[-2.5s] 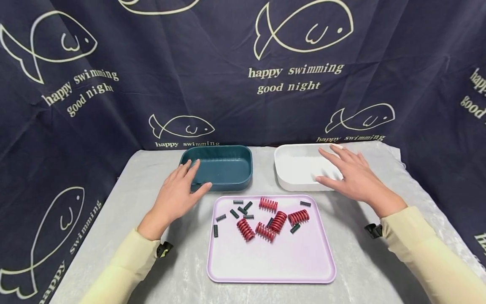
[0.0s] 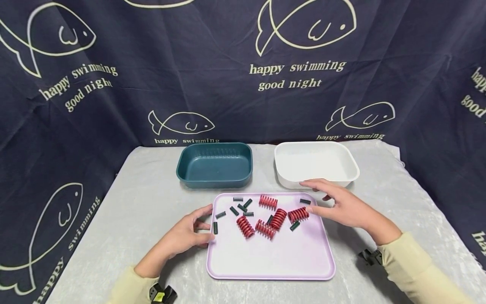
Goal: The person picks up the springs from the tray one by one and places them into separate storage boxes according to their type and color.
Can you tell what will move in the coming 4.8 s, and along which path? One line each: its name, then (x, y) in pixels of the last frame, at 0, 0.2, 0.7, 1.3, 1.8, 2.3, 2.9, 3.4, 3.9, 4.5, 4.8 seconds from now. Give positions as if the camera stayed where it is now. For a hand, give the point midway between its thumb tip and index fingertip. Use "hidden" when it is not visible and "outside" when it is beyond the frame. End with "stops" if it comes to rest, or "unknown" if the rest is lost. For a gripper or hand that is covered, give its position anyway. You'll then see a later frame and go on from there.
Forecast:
large red coil spring: (298, 215) (298, 215) (298, 215) (298, 215) (298, 215) (297, 216) (301, 209) (307, 190) (312, 170) (310, 154) (305, 150)
right hand: (310, 196) (308, 200) (305, 207) (301, 210) (299, 214) (298, 216) (303, 208) (311, 191) (316, 171) (314, 155) (310, 151)

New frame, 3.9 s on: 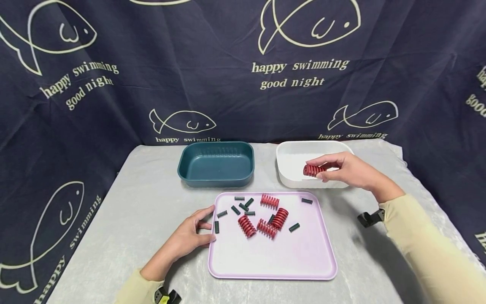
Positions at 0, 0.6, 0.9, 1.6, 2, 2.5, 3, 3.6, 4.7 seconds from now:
large red coil spring: (314, 171) (312, 154) (307, 150) (303, 150) (303, 153) (303, 162) (308, 176) stops
right hand: (319, 171) (316, 154) (312, 151) (308, 150) (309, 153) (310, 162) (313, 159) (310, 153) (293, 180)

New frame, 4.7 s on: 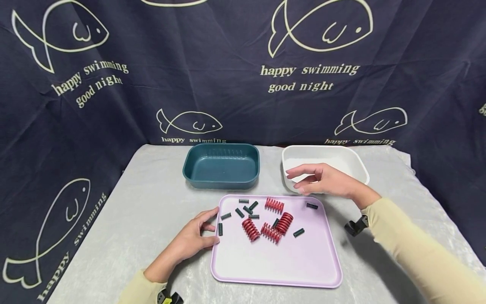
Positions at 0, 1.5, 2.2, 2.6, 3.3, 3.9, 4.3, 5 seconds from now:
large red coil spring: (274, 205) (274, 205) (274, 207) (275, 207) (278, 199) (285, 185) (294, 175) (298, 164)
right hand: (299, 184) (279, 203) (276, 207) (277, 206) (281, 198) (289, 185) (296, 174) (302, 164)

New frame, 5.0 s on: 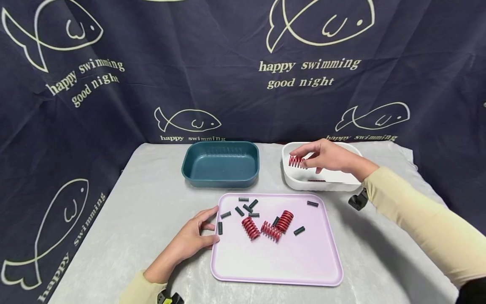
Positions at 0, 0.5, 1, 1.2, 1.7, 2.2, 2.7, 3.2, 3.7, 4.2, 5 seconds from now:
large red coil spring: (298, 162) (305, 160) (306, 161) (306, 163) (305, 166) (305, 166) (310, 174) stops
right hand: (302, 162) (307, 159) (309, 160) (310, 163) (309, 165) (310, 165) (314, 158) (320, 152) (327, 167) (333, 183) (339, 207)

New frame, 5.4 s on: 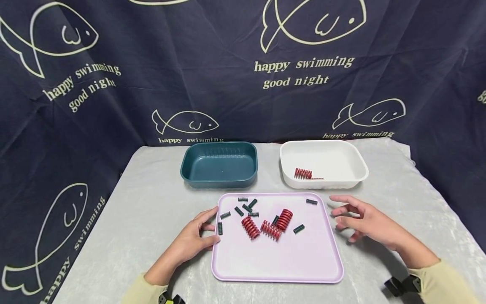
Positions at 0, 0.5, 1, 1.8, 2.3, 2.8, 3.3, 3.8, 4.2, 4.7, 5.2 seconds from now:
small dark green spring: (243, 199) (243, 199) (243, 199) (243, 199) (243, 199) (243, 199) (242, 199) (242, 200) (238, 195) (231, 180) (226, 161)
left hand: (223, 224) (223, 224) (223, 224) (229, 205) (245, 201) (249, 200) (249, 200) (247, 201) (243, 194) (238, 181) (231, 161)
right hand: (339, 210) (335, 220) (332, 227) (334, 228) stops

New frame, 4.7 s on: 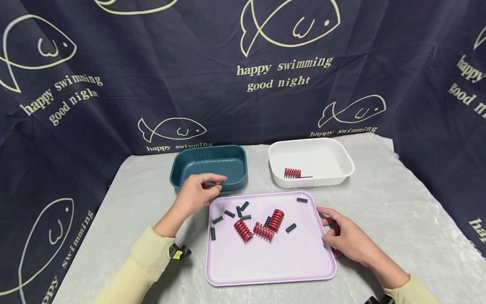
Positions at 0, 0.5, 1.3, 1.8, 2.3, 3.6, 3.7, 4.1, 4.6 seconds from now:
small dark green spring: (221, 183) (214, 165) (212, 163) (211, 169) (208, 174) hidden hidden hidden hidden
left hand: (228, 185) (220, 165) (216, 162) (213, 169) (211, 173) (232, 185) (234, 188) (234, 200) (234, 210)

